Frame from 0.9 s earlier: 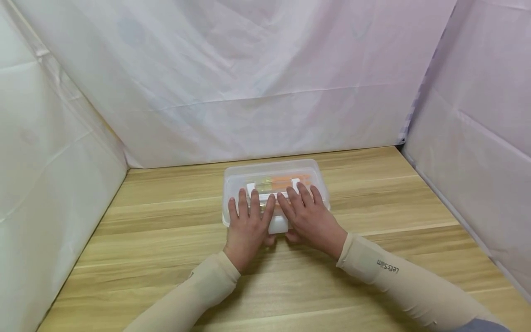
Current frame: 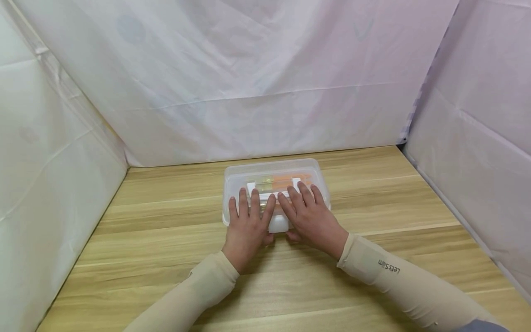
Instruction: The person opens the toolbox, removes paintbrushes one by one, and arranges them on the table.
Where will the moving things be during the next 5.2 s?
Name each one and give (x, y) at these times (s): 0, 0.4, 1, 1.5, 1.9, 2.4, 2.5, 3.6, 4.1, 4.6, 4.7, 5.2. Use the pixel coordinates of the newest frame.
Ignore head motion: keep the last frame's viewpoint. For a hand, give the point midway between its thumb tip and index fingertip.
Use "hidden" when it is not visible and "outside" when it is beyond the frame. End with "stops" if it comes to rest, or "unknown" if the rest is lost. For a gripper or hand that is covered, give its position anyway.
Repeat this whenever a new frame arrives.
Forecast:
left hand: (273, 217) (272, 217) (271, 219) (274, 217) (274, 222) (273, 223) (273, 221) (263, 215) (261, 212) (259, 212) stops
right hand: (285, 216) (284, 216) (286, 215) (285, 215) (285, 219) (287, 217) (287, 215) (299, 206) stops

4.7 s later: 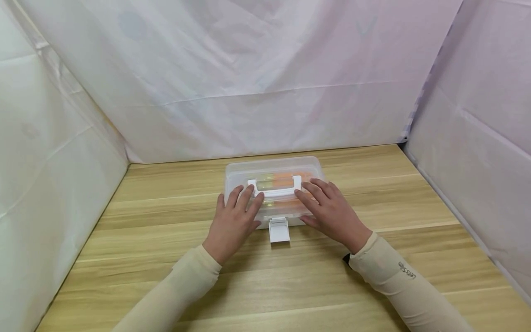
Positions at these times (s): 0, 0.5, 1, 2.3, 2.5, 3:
left hand: (260, 210) (258, 209) (259, 209) (255, 188) (254, 190) (250, 198)
right hand: (300, 206) (300, 205) (302, 206) (306, 183) (307, 180) (308, 172)

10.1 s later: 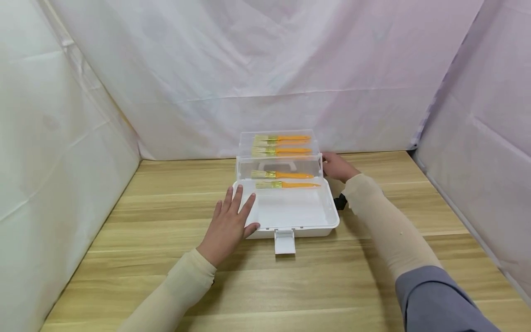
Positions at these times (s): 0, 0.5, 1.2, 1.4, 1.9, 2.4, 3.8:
right hand: (314, 161) (315, 162) (318, 159) (322, 156) (321, 156) (294, 172) (287, 179)

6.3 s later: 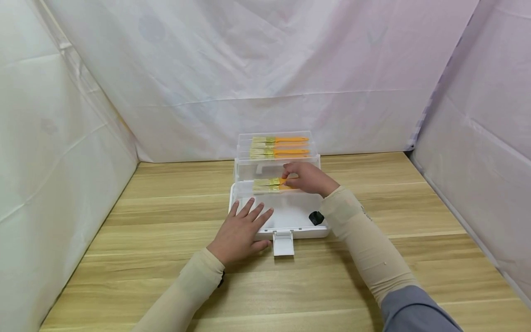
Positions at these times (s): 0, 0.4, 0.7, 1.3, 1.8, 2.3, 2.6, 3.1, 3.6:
orange-handled paintbrush: (284, 181) (285, 179) (285, 179) (296, 173) (318, 171) (346, 168) (352, 169) (354, 173) (356, 169)
right hand: (285, 183) (285, 181) (284, 181) (299, 176) (321, 173) (349, 169) (355, 170) stops

